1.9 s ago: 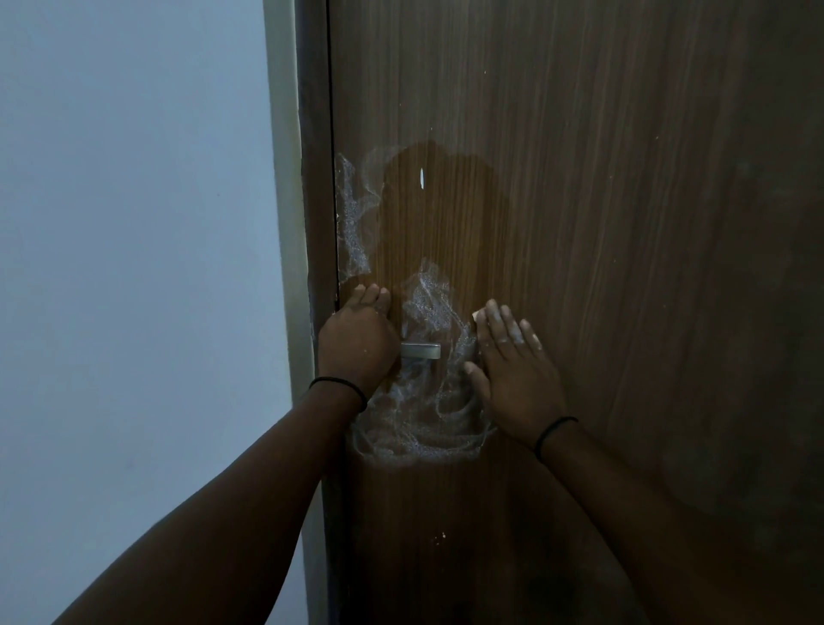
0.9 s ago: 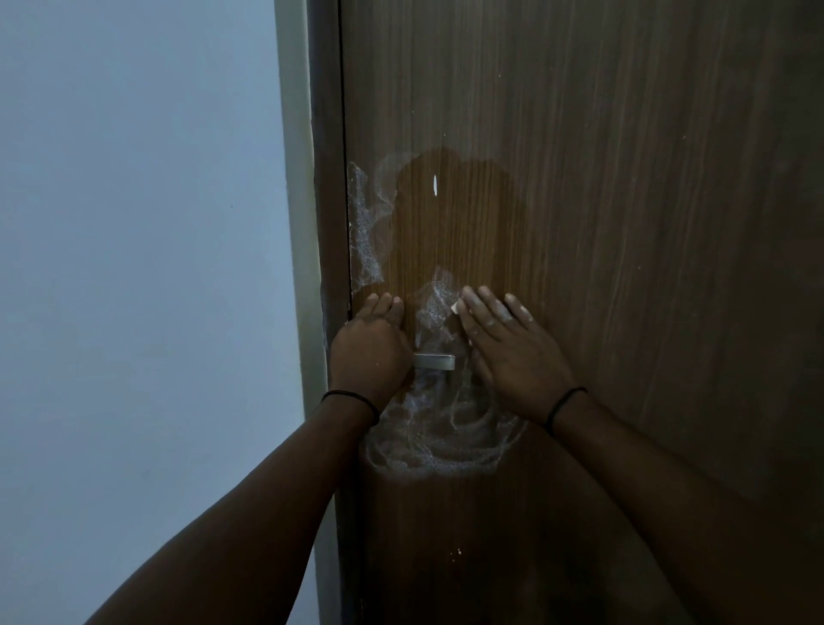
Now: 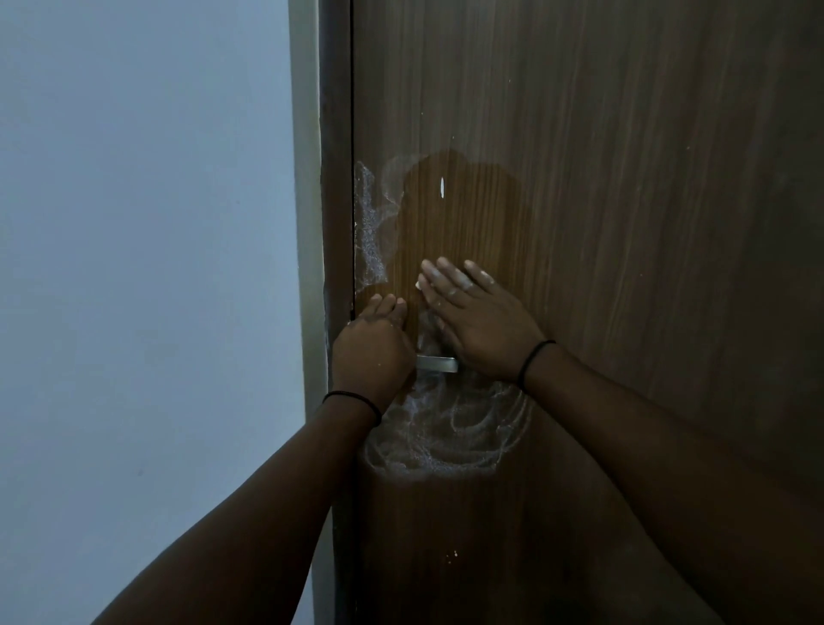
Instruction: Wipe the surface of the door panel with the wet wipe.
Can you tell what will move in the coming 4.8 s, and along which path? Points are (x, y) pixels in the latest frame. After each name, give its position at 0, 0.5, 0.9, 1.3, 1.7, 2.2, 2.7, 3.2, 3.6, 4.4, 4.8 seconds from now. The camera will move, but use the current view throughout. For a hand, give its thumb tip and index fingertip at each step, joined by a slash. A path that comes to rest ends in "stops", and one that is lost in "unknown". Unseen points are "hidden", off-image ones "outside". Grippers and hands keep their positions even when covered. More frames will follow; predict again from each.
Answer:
white wet wipe: (420, 285) hidden hidden hidden (435, 344) (461, 365) (513, 368) (520, 372) (508, 367) (513, 355) (527, 349)
left hand: (398, 330)/(398, 305) (399, 331)/(399, 307) (400, 329)/(399, 305) (400, 330)/(399, 304) (398, 335)/(397, 310) (399, 336)/(399, 306) (400, 336)/(396, 308) (403, 335)/(399, 304) (414, 341)/(410, 307) (501, 358)/(500, 345) (513, 362)/(515, 351)
right hand: (442, 315)/(428, 276) (455, 354)/(435, 313) (437, 366)/(427, 320) (417, 384)/(412, 336) (436, 387)/(444, 340) (464, 412)/(473, 364) (512, 413)/(524, 366) (523, 416)/(533, 369) (530, 401)/(520, 361) (525, 354)/(520, 353) (555, 363)/(539, 354)

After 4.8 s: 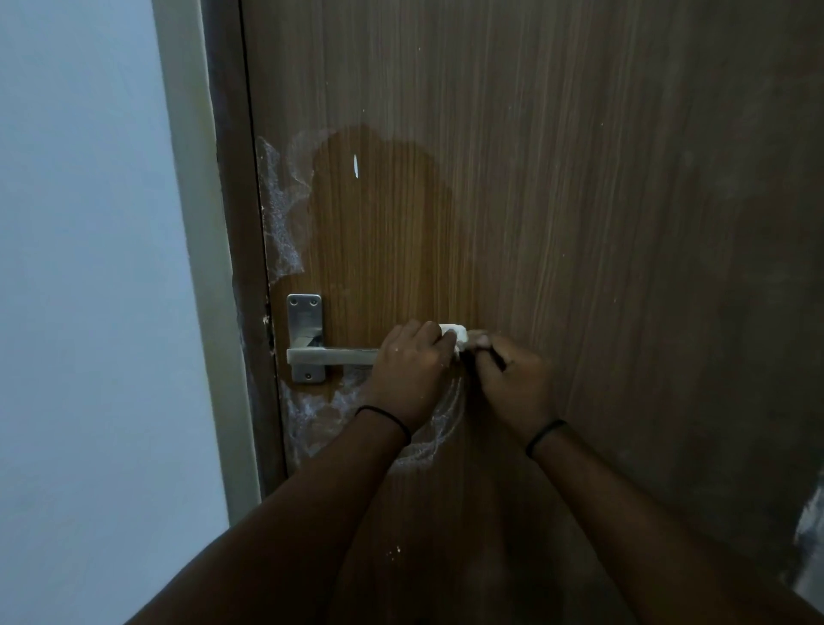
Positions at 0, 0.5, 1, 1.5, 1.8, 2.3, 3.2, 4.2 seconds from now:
white wet wipe: (456, 335) (451, 339) (449, 397) (467, 392) (474, 383) (447, 388) (475, 416) (423, 383)
left hand: (443, 350)/(444, 338) (450, 363)/(453, 332) (430, 405)/(440, 380) (453, 424)/(453, 381) (450, 416)/(460, 371) (445, 429)/(436, 385) (455, 451)/(461, 405) (417, 420)/(408, 378)
right hand: (483, 348)/(467, 340) (478, 315)/(495, 267) (489, 320)/(498, 278) (491, 322)/(499, 280) stops

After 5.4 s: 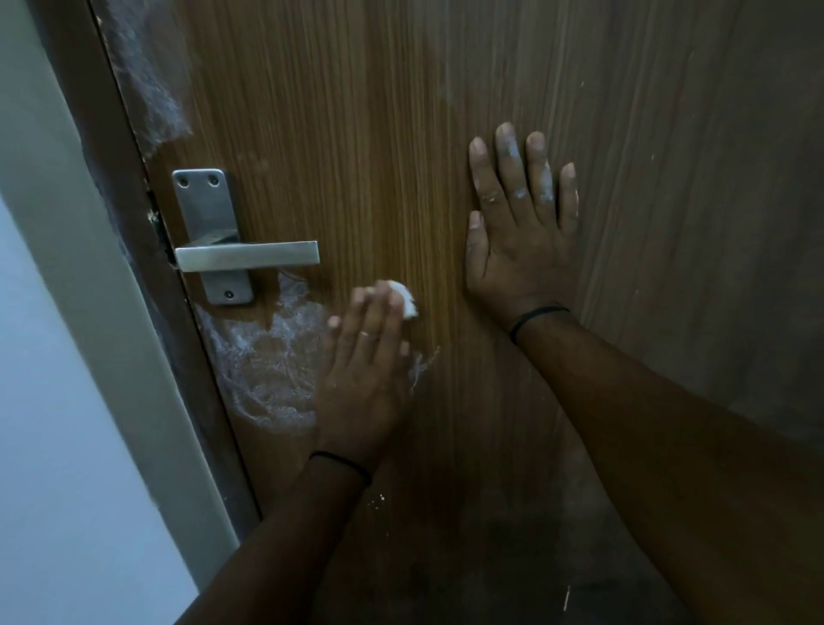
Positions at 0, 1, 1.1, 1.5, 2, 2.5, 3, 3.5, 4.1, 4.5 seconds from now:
white wet wipe: (403, 299) (363, 288) (398, 316) (313, 273) (312, 293) (325, 329) (345, 311) (398, 356) (437, 375) (316, 304)
left hand: (400, 349)/(387, 298) (365, 339)/(346, 288) (393, 365)/(381, 313) (320, 317)/(290, 271) (325, 340)/(293, 294) (339, 374)/(313, 329) (354, 355)/(331, 308) (382, 402)/(382, 351) (422, 412)/(427, 363) (319, 350)/(296, 300)
right hand: (485, 209)/(492, 143) (483, 222)/(493, 160) (485, 225)/(494, 160) (414, 197)/(424, 126) (414, 202)/(424, 131) (414, 214)/(427, 143) (413, 215)/(428, 147) stops

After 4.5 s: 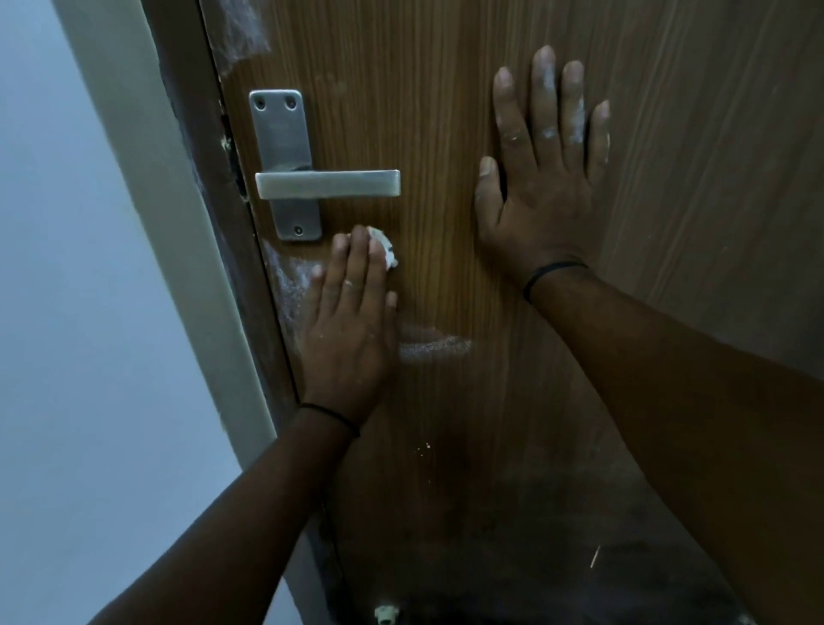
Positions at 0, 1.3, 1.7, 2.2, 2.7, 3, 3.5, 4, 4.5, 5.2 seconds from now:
white wet wipe: (382, 247) (443, 307) (433, 319) (437, 363) (417, 330) (414, 339) (362, 348) (383, 317) (335, 296) (318, 271)
left hand: (383, 296)/(362, 243) (395, 320)/(395, 317) (375, 336)/(372, 352) (372, 338)/(371, 361) (325, 344)/(328, 381) (317, 348)/(321, 381) (307, 347)/(316, 378) (306, 348)/(315, 373) (304, 346)/(313, 367) (297, 336)/(303, 337)
right hand: (496, 153)/(516, 80) (455, 309)/(449, 293) (446, 324)/(447, 321) (454, 366)/(449, 364) (432, 329)/(434, 331) (428, 340)/(430, 342) (380, 342)/(377, 345) (399, 315)/(398, 317) (342, 308)/(343, 304) (330, 307)/(319, 285)

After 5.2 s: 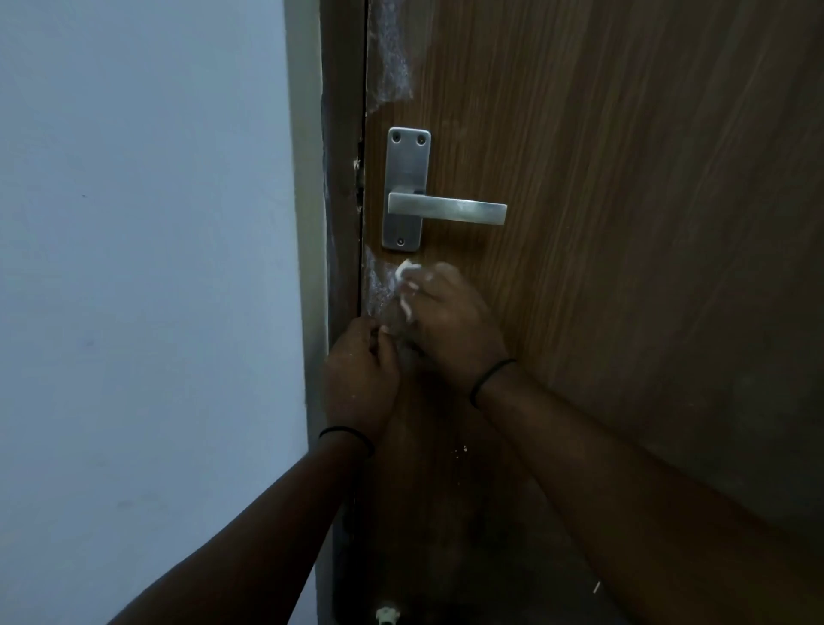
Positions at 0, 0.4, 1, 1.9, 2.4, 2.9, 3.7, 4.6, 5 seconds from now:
white wet wipe: (406, 277) (405, 276) (398, 281) (373, 260) (395, 302) (397, 296) (368, 313) (449, 355) (418, 337)
left hand: (381, 329)/(385, 331) (368, 336)/(375, 332) (360, 334)/(372, 329) (375, 295)/(371, 269) (369, 322)/(364, 297) (390, 316)/(386, 295) (365, 325)/(367, 332) (443, 366)/(441, 352) (418, 345)/(411, 348)
right hand: (411, 309)/(404, 288) (417, 329)/(404, 285) (408, 333)/(392, 282) (389, 290)/(376, 263) (390, 324)/(380, 315) (430, 303)/(420, 288) (453, 277)/(443, 234) (465, 285)/(451, 243) (480, 285)/(465, 245)

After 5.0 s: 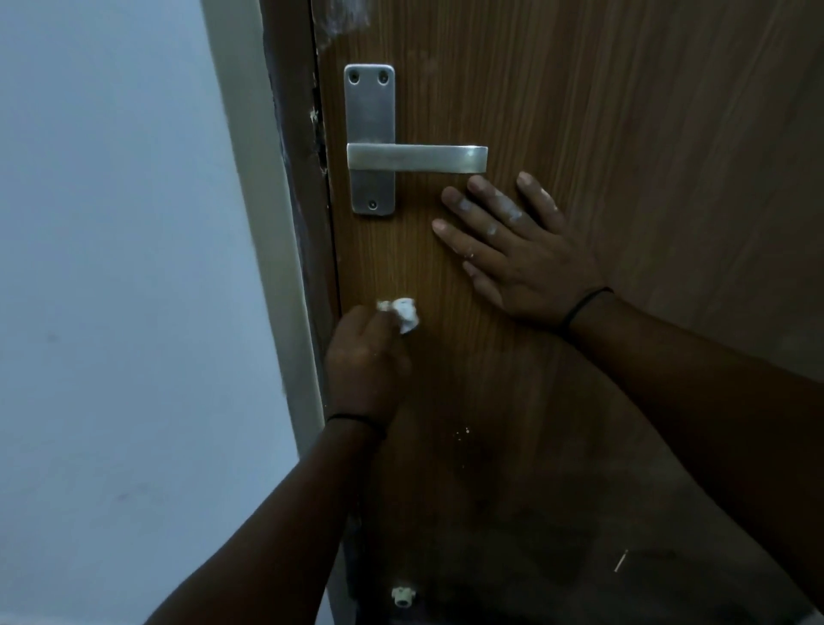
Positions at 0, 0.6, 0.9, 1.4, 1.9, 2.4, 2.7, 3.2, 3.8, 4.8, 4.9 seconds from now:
white wet wipe: (403, 313) (445, 315) (401, 354) (477, 342) (547, 294) (548, 330) (608, 143) (525, 173) (496, 211) (556, 257) (481, 301)
left hand: (403, 322)/(397, 326) (439, 320)/(434, 315) (394, 367)/(388, 355) (467, 337)/(472, 350) (495, 307)/(514, 304) (469, 284)/(478, 288) (473, 272)/(482, 278) (446, 261)/(453, 288) (444, 258)/(453, 290) (451, 253)/(456, 283) (430, 268)/(440, 288)
right hand: (469, 250)/(447, 204) (491, 282)/(471, 239) (495, 287)/(475, 244) (551, 374)/(520, 349) (558, 305)/(551, 298) (548, 332)/(549, 324) (615, 127)/(619, 133) (525, 158)/(535, 172) (494, 211)/(503, 204) (568, 242)/(558, 248) (489, 288)/(487, 295)

